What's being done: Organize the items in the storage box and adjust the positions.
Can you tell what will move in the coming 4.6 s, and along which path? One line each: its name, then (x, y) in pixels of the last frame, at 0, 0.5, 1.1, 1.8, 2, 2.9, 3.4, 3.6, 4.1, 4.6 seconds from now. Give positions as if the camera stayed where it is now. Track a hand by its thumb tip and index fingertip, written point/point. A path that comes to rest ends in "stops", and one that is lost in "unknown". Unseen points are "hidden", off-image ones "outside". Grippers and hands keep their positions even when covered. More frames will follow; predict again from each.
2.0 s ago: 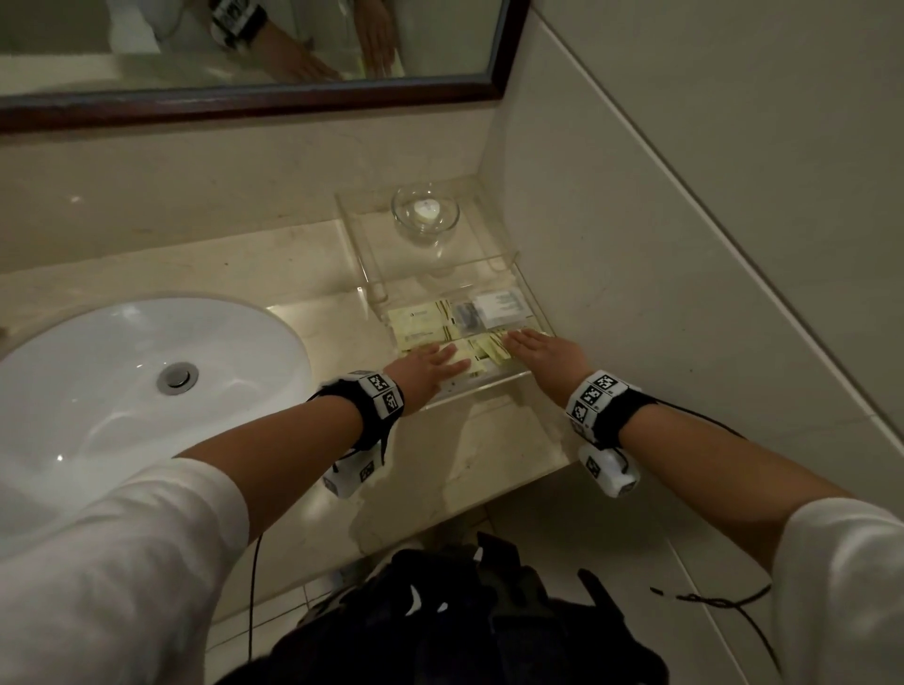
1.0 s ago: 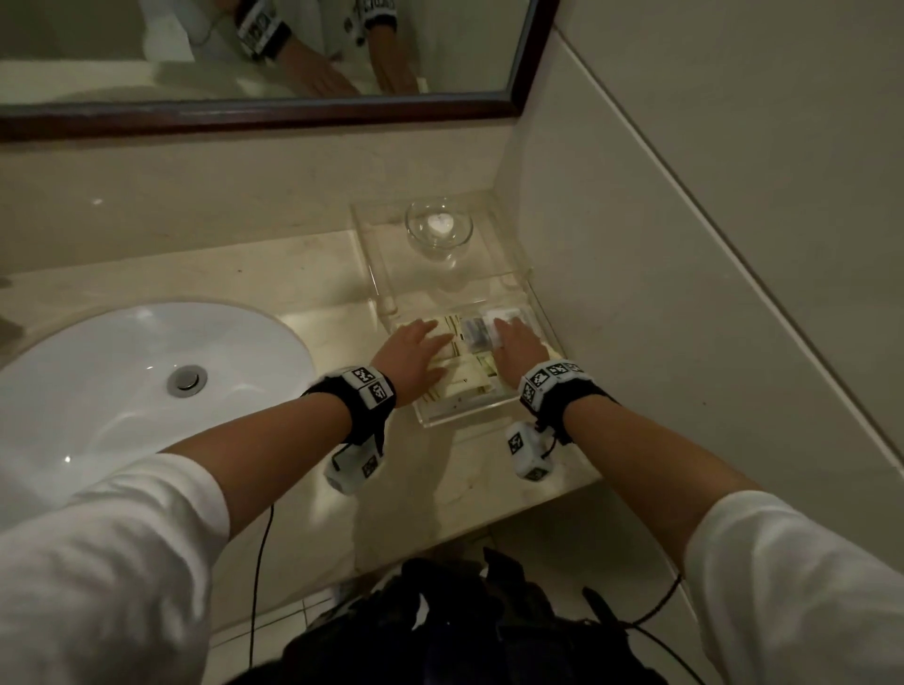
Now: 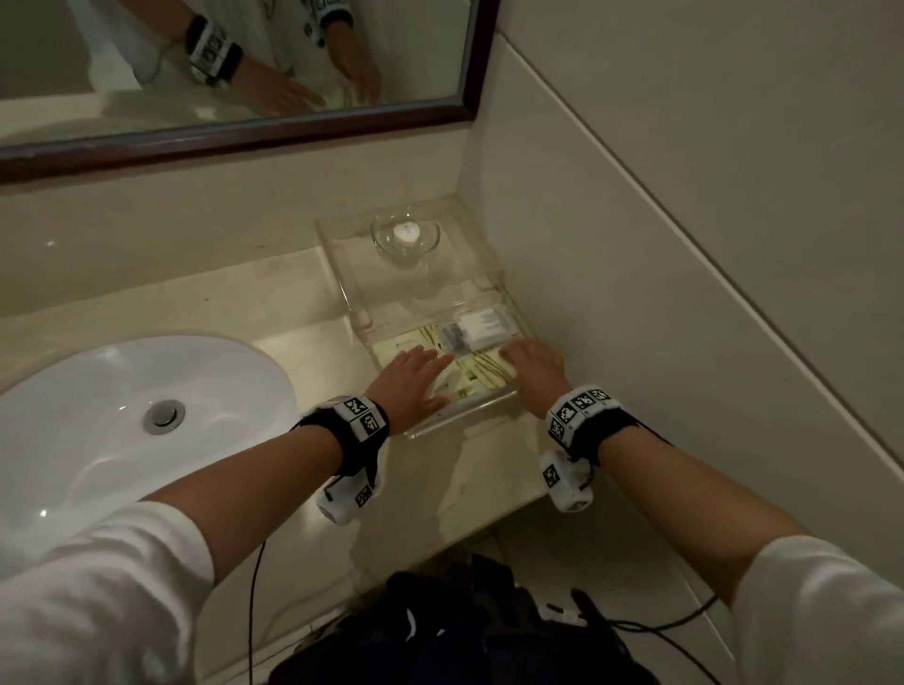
left hand: (447, 394)/(448, 350) (441, 402)/(458, 375) (440, 402)/(459, 375) (437, 401)/(452, 368) (436, 402)/(453, 370) (431, 414)/(448, 387) (385, 381)/(372, 381) (394, 389)/(401, 389) (395, 405)/(399, 404) (437, 380)/(408, 342)
right hand: (517, 380)/(503, 349) (495, 377)/(472, 352) (501, 377)/(475, 362) (510, 384)/(483, 369) (512, 382)/(479, 356) (529, 387)/(531, 398) (522, 386)/(518, 393) (525, 387)/(518, 392) (531, 391)/(517, 391) (525, 387)/(514, 389)

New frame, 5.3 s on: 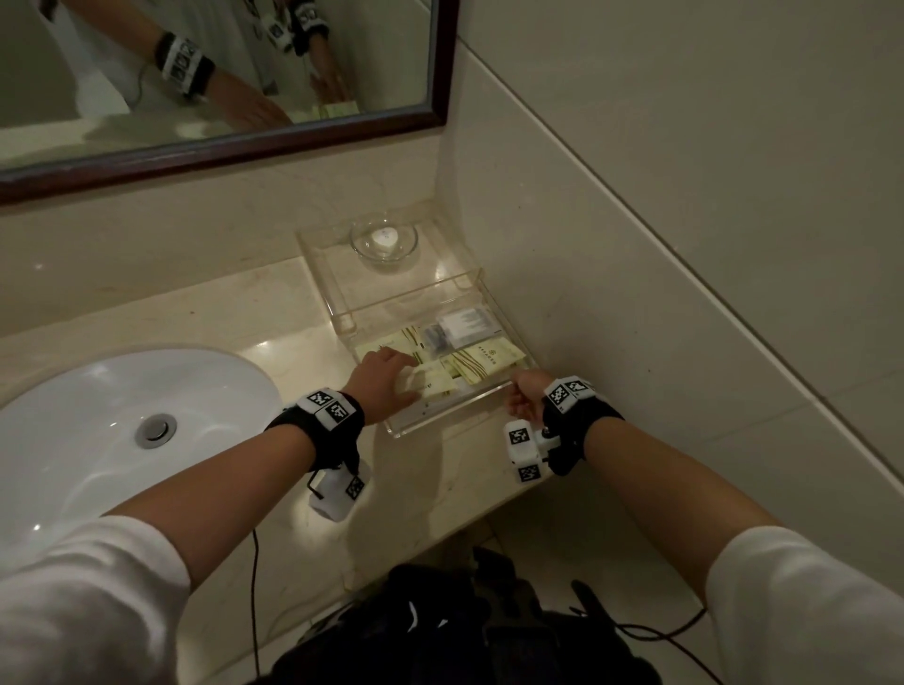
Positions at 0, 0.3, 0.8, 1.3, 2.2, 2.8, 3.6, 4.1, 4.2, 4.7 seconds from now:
left hand: (418, 391)/(414, 360) (408, 373)/(409, 345) (480, 375)/(481, 349) (480, 382)/(482, 353) (479, 385)/(483, 354) (491, 374)/(474, 337) (435, 330)/(429, 314) (365, 369)/(351, 356) (363, 372)/(346, 362) (381, 395)/(381, 404)
right hand: (512, 382)/(504, 392) (517, 365)/(534, 355) (506, 359)/(522, 352) (493, 347)/(501, 346) (508, 355)/(507, 357) (501, 356)/(501, 358) (513, 383)/(513, 389) (486, 396)/(485, 401) (482, 395)/(481, 401) (467, 401)/(457, 405)

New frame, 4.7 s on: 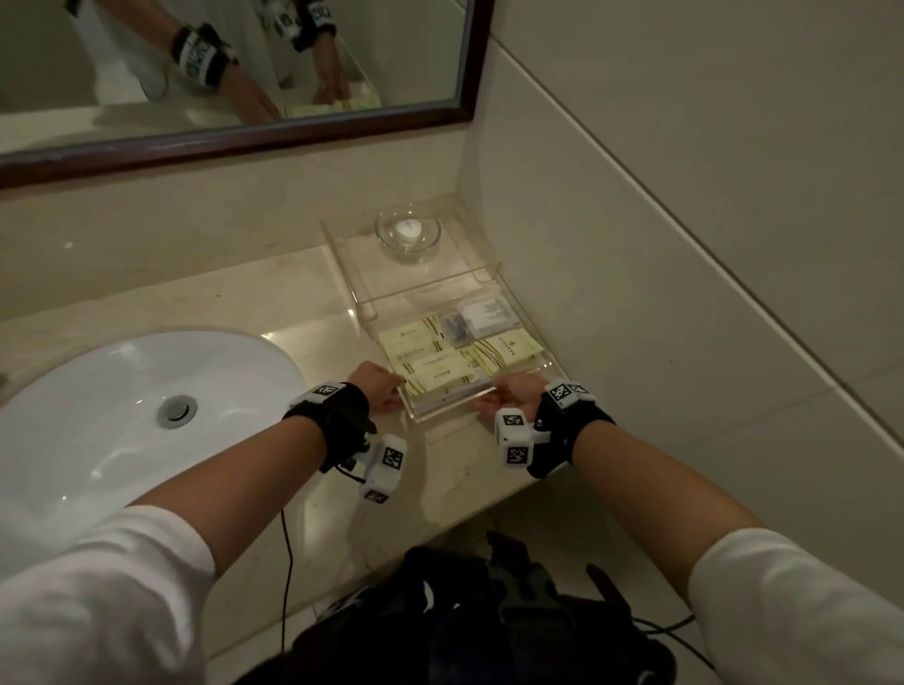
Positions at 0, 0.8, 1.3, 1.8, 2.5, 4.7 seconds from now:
clear acrylic drawer tray: (455, 346) (451, 334) (444, 322) (434, 304) (425, 278) (416, 259)
left hand: (403, 381)/(403, 389) (396, 369)/(388, 363) (389, 351)/(382, 350) (378, 335)/(378, 335) (373, 312)/(377, 331) (365, 308)/(375, 310)
right hand: (486, 390)/(477, 393) (487, 380)/(477, 377) (476, 361)/(468, 355) (462, 343)/(452, 338) (451, 315)/(441, 315) (438, 276)/(431, 284)

